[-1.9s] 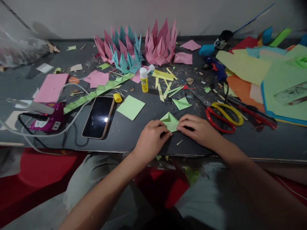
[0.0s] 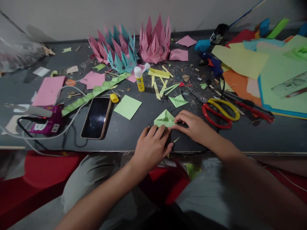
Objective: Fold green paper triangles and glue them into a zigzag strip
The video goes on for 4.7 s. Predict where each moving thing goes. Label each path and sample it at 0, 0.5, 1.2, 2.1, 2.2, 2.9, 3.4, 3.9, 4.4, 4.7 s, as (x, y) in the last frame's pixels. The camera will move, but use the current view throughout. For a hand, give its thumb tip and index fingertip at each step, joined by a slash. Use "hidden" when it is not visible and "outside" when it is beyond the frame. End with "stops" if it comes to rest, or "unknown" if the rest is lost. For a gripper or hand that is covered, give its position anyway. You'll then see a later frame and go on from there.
left hand: (171, 143)/(170, 130) (171, 148)/(168, 132) (159, 132)/(163, 130) (169, 136)/(166, 134) (168, 136)/(166, 134) (169, 143)/(169, 137) (163, 136)/(166, 127) (161, 138)/(161, 139) (159, 134)/(162, 135) (158, 133)/(161, 135)
right hand: (173, 126)/(176, 125) (178, 121)/(172, 118) (169, 131)/(162, 125) (172, 129)/(173, 130) (171, 129)/(173, 129) (171, 129)/(173, 127) (174, 127)/(170, 130) (175, 139)/(166, 138) (175, 143)/(163, 138) (174, 142)/(163, 138)

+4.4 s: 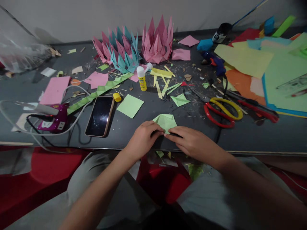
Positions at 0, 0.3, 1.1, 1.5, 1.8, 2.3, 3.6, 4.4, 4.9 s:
left hand: (161, 132)/(164, 133) (159, 131)/(163, 133) (154, 131)/(162, 134) (152, 120)/(151, 123) (155, 122)/(152, 122) (159, 123)/(159, 126) (154, 124)/(160, 117) (155, 124)/(160, 117) (162, 135)/(163, 129)
right hand: (176, 141)/(164, 136) (175, 141)/(165, 136) (179, 141)/(168, 138) (179, 128)/(170, 128) (168, 116)/(167, 114) (167, 119)/(164, 120) (168, 119)/(162, 117) (169, 122)/(170, 125) (174, 127)/(171, 122)

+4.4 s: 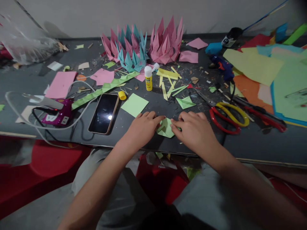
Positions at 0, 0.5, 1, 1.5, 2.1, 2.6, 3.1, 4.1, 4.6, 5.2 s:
left hand: (159, 125)/(165, 118) (167, 137)/(168, 131) (167, 134)/(168, 135) (174, 143)/(170, 138) (169, 133)/(166, 134) (166, 131)/(164, 130) (160, 121)/(162, 122) (166, 130)/(161, 123) (165, 129)/(164, 125) (161, 128)/(165, 128)
right hand: (174, 124)/(175, 127) (179, 129)/(175, 124) (180, 134)/(175, 132) (180, 133)/(175, 132) (171, 129)/(171, 130) (172, 126)/(171, 123) (175, 126)/(169, 125) (176, 125)/(173, 122) (177, 126)/(175, 125) (181, 127)/(174, 126)

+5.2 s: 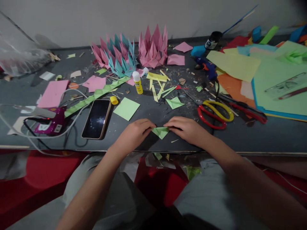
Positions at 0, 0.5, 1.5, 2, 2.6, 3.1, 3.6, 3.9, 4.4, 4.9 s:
left hand: (152, 129)/(156, 129) (151, 135)/(156, 133) (152, 137)/(158, 135) (154, 137)/(160, 135) (159, 142)/(162, 140) (160, 143)/(163, 140) (160, 144)/(164, 141) (154, 142)/(160, 140) (156, 145)/(160, 141) (144, 147)/(153, 140)
right hand: (171, 127)/(164, 127) (175, 137)/(164, 135) (174, 136)/(164, 135) (175, 135)/(164, 135) (172, 139)/(164, 137) (173, 141)/(166, 140) (172, 140)/(167, 141) (173, 139)/(166, 141) (174, 139)/(168, 142) (181, 135)/(174, 137)

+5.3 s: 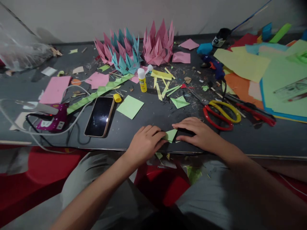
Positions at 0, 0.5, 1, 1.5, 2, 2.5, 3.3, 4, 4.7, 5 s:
light green folded paper: (170, 135) (168, 136) (167, 136) (167, 136) (167, 137) (167, 132) (169, 130) (172, 119) (188, 112) (188, 112)
light green paper square: (130, 107) (130, 107) (130, 107) (130, 107) (130, 107) (130, 107) (130, 107) (130, 107) (136, 95) (162, 105)
light green paper square: hidden hidden hidden hidden hidden hidden hidden hidden (135, 97) (156, 100)
left hand: (164, 140)/(164, 135) (161, 137)/(162, 138) (162, 135)/(160, 137) (160, 135)/(162, 131) (164, 141)/(164, 131) (167, 137)/(164, 147) (164, 132)/(168, 145) (163, 121)/(166, 116) (138, 101)/(133, 95) (159, 102)/(161, 102)
right hand: (176, 137)/(171, 128) (173, 134)/(172, 136) (171, 132)/(173, 135) (175, 131)/(178, 131) (178, 134)/(174, 130) (181, 138)/(179, 142) (180, 133)/(181, 142) (181, 121)/(181, 125) (185, 123)/(180, 120) (171, 127)/(169, 118)

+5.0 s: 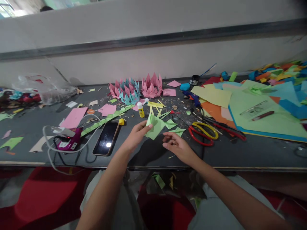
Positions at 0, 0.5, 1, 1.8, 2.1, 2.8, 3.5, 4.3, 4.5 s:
light green paper square: (155, 127) (165, 129) (159, 143) (157, 149) (155, 149) (157, 148) (159, 148) stops
light green paper square: (152, 123) (148, 128) (133, 133) stops
left hand: (153, 125)/(155, 124) (145, 124)/(147, 126) (153, 142)/(153, 140) (147, 146)/(153, 148) (146, 146)/(153, 148) (150, 149)/(153, 150) (152, 153)/(155, 147) (157, 155)/(157, 144) (154, 151)/(155, 146)
right hand: (163, 143)/(162, 136) (165, 128)/(162, 128) (160, 142)/(158, 141) (168, 148)/(162, 151) (167, 149)/(162, 152) (167, 148)/(162, 153) (166, 153)/(157, 150) (175, 150)/(166, 150) (171, 150)/(168, 153)

